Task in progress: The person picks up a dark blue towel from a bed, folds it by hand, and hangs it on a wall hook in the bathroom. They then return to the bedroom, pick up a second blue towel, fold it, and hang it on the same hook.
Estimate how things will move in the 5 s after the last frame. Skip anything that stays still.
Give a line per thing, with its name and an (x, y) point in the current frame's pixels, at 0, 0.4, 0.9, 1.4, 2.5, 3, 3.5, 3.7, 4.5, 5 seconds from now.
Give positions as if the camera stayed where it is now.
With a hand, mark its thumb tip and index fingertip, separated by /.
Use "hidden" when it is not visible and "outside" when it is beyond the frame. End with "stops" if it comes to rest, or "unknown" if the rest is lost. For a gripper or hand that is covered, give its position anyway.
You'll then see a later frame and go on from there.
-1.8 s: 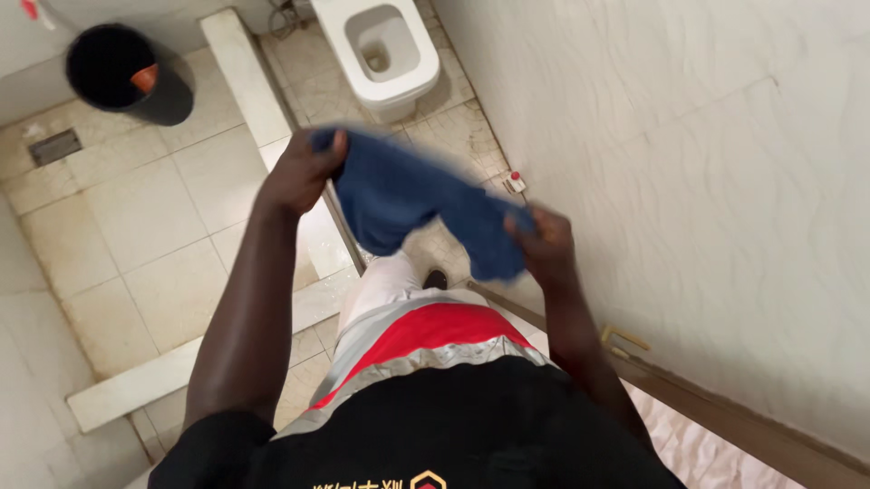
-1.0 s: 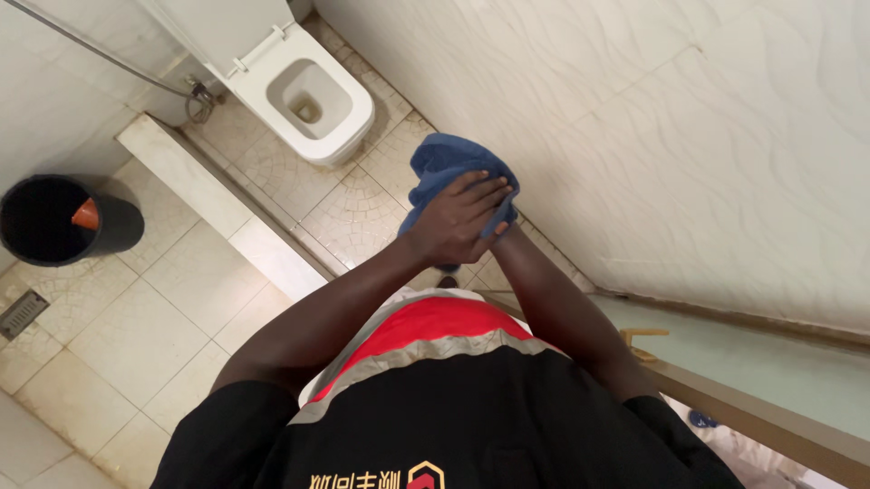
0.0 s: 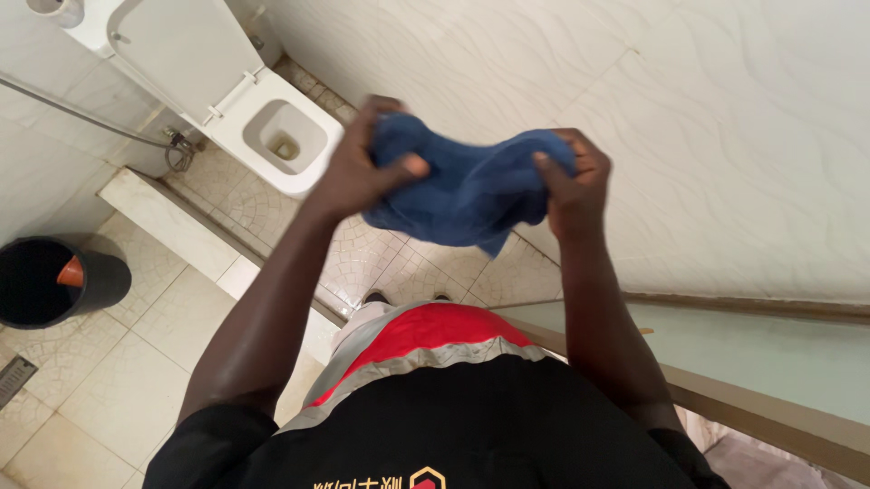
dark blue towel: (465, 187) (460, 215) (481, 166) (448, 210) (436, 208) (444, 222) (452, 221) (465, 214) (473, 232) (445, 246)
left hand: (417, 164)/(402, 111) (477, 191)/(458, 182) (460, 158)/(437, 112) (437, 174)/(423, 148) (443, 174)/(456, 184) (431, 197)/(427, 180) (462, 212)/(450, 192) (465, 235)/(454, 204) (418, 219)/(408, 218) (460, 221)/(455, 215)
right hand: (536, 156)/(535, 147) (482, 194)/(487, 178) (461, 215)/(463, 200) (488, 197)/(461, 180) (463, 227)/(457, 213) (463, 209)/(465, 208) (458, 244)/(479, 192) (481, 222)/(482, 201) (570, 174)/(563, 171) (459, 228)/(469, 213)

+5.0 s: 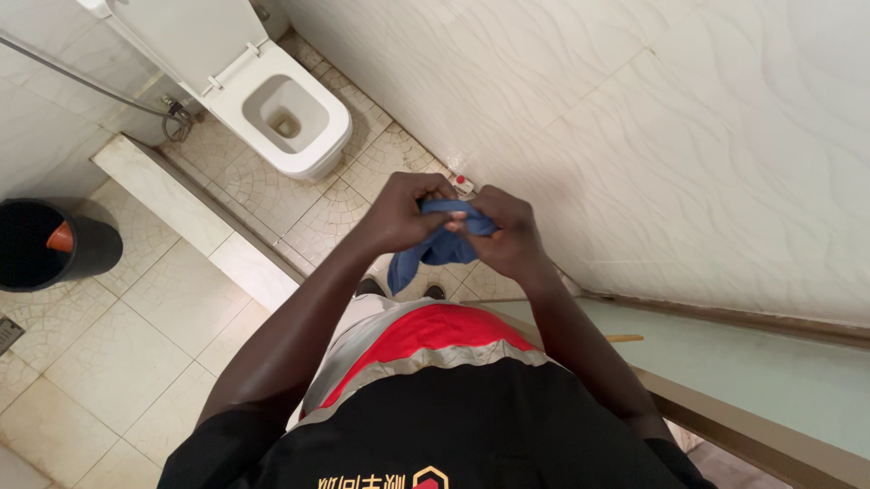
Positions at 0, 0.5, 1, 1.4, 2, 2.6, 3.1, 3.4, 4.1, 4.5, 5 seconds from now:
dark blue towel: (438, 242) (459, 226) (481, 203) (432, 228) (443, 211) (458, 218) (433, 243) (434, 217) (454, 219) (443, 214) (448, 220)
left hand: (455, 217)/(451, 211) (456, 189)/(453, 195) (424, 212)/(417, 218) (428, 212)/(435, 207) (431, 193)/(432, 194) (414, 212)/(415, 212) (430, 226)/(426, 212) (404, 212)/(413, 202) (402, 227)/(405, 215) (404, 180)/(404, 184) (432, 231)/(431, 215)
right hand: (453, 224)/(464, 210) (462, 198)/(466, 182) (569, 135)/(561, 140) (440, 225)/(463, 213) (445, 229)/(454, 190) (492, 188)/(511, 160) (475, 214)/(461, 197) (482, 201)/(480, 185) (488, 198)/(479, 185) (481, 192)/(492, 154) (474, 204)/(484, 198)

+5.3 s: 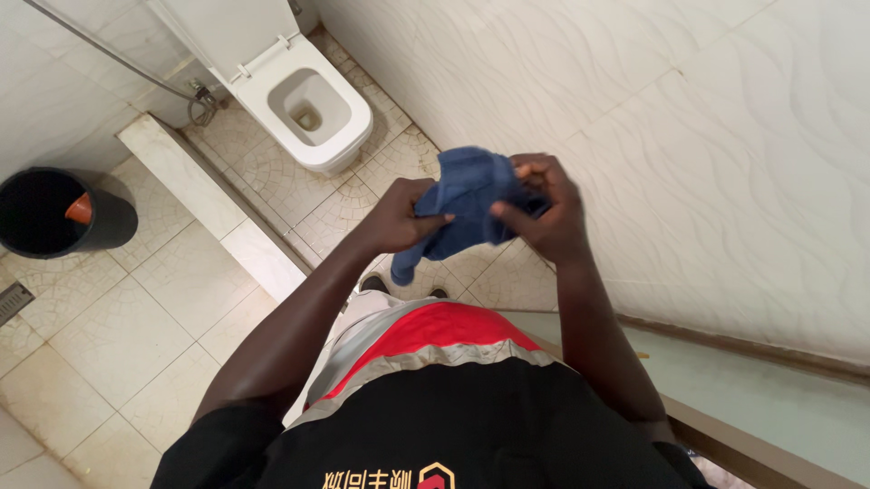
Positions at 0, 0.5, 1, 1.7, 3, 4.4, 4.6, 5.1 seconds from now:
dark blue towel: (469, 201) (470, 221) (466, 211) (479, 217) (439, 216) (455, 206) (448, 216) (460, 194)
left hand: (450, 221)/(448, 210) (440, 232)/(440, 227) (443, 222)/(443, 222) (426, 235)/(429, 231) (445, 203)/(451, 193) (448, 214)/(449, 205) (448, 226)/(443, 213) (353, 184)/(341, 186)
right hand: (490, 206)/(514, 167) (491, 209)/(493, 192) (489, 209)/(504, 173) (528, 203)/(525, 178) (610, 386)/(597, 376) (461, 222)/(463, 191) (476, 202)/(483, 188) (595, 161)/(608, 158)

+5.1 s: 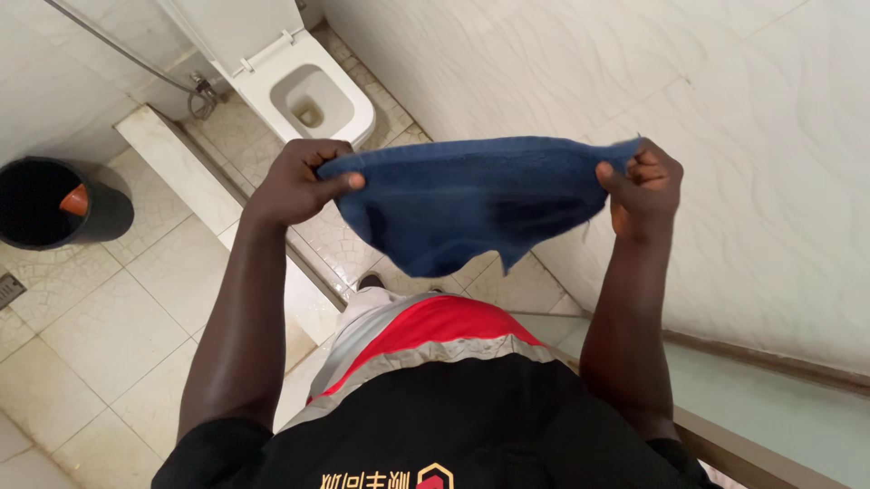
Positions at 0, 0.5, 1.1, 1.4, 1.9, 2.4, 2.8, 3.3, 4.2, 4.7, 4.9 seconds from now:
dark blue towel: (469, 197) (457, 195) (462, 179) (449, 223) (458, 237) (487, 238) (523, 229) (539, 211) (508, 225) (506, 230) (529, 245)
left hand: (362, 185)/(349, 186) (413, 164)/(404, 180) (465, 193)/(462, 210) (456, 199)/(439, 180) (402, 158)/(410, 154) (467, 243)/(492, 208) (526, 201)/(517, 188) (558, 185)/(546, 172) (484, 252)/(484, 247) (459, 239)/(507, 197) (466, 264)/(475, 254)
right hand: (604, 168)/(616, 165) (517, 181)/(530, 200) (456, 220)/(477, 201) (483, 222)/(487, 211) (512, 241)/(517, 234) (513, 240)/(520, 232) (586, 235)/(602, 227) (563, 209)/(590, 199) (509, 245)/(540, 168) (511, 240)/(521, 196) (542, 219)/(544, 186)

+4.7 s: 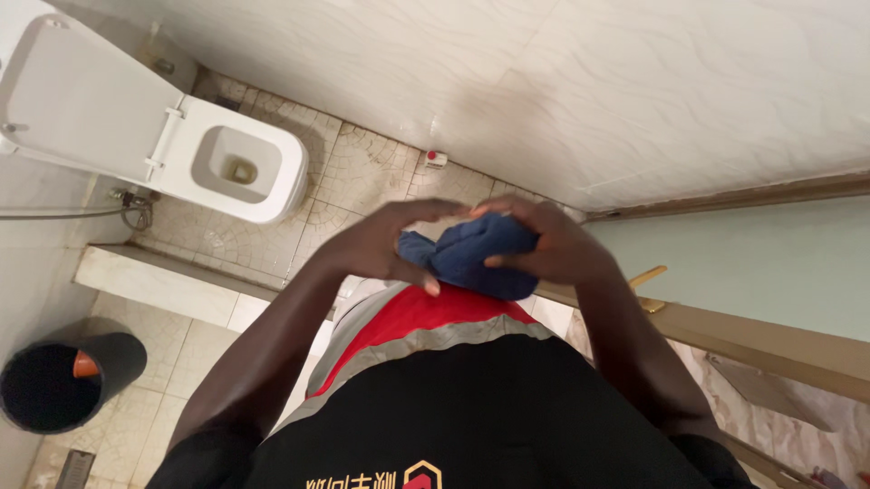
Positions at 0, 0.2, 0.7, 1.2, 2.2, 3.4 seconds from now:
dark blue towel: (476, 255) (506, 257) (487, 246) (486, 234) (436, 151) (479, 185)
left hand: (436, 289)/(461, 222) (455, 305)/(458, 284) (470, 264)/(471, 265) (457, 251)/(444, 230) (466, 181)/(466, 159) (470, 192)/(481, 156)
right hand: (486, 263)/(475, 212) (506, 231)/(492, 189) (496, 256)/(502, 203) (486, 230)/(491, 177) (462, 204)/(500, 136) (501, 197)/(491, 159)

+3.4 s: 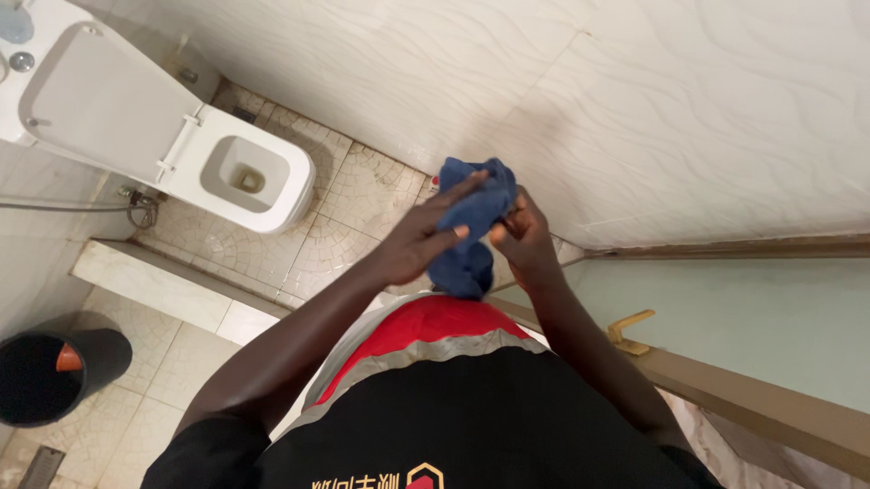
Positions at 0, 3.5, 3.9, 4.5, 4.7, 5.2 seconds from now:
dark blue towel: (470, 220) hidden outside outside outside hidden
frosted glass door with brass handle: (741, 323) (741, 323) (741, 323) (741, 323) outside (867, 337)

